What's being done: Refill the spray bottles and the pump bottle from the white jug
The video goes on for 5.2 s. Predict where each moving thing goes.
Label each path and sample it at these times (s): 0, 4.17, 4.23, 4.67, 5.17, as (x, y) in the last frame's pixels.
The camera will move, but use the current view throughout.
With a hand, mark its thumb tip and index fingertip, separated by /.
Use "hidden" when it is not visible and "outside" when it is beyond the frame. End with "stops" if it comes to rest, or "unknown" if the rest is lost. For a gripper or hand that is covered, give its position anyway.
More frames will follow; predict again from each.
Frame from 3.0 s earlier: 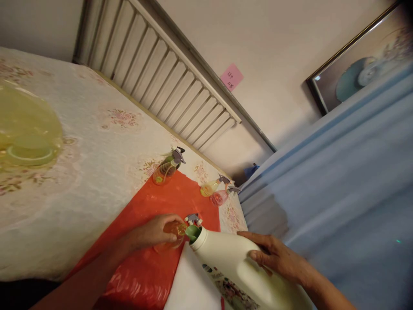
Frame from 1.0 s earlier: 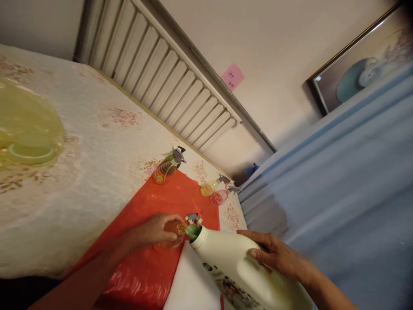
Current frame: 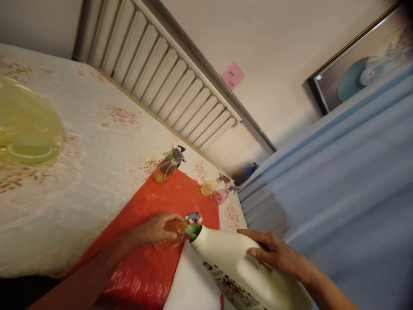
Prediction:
white detergent jug: (240, 267) (168, 192) stops
clear orange spray bottle: (171, 234) (177, 241) stops
gray and white spray head with tube: (194, 217) (194, 218) (197, 217) (246, 201) (245, 204)
left hand: (174, 236)/(185, 226) (168, 257)/(185, 228) stops
right hand: (248, 250)/(235, 232) (198, 216)/(199, 218) (201, 215)/(201, 217) (236, 203)/(234, 201) (234, 208)/(235, 205)

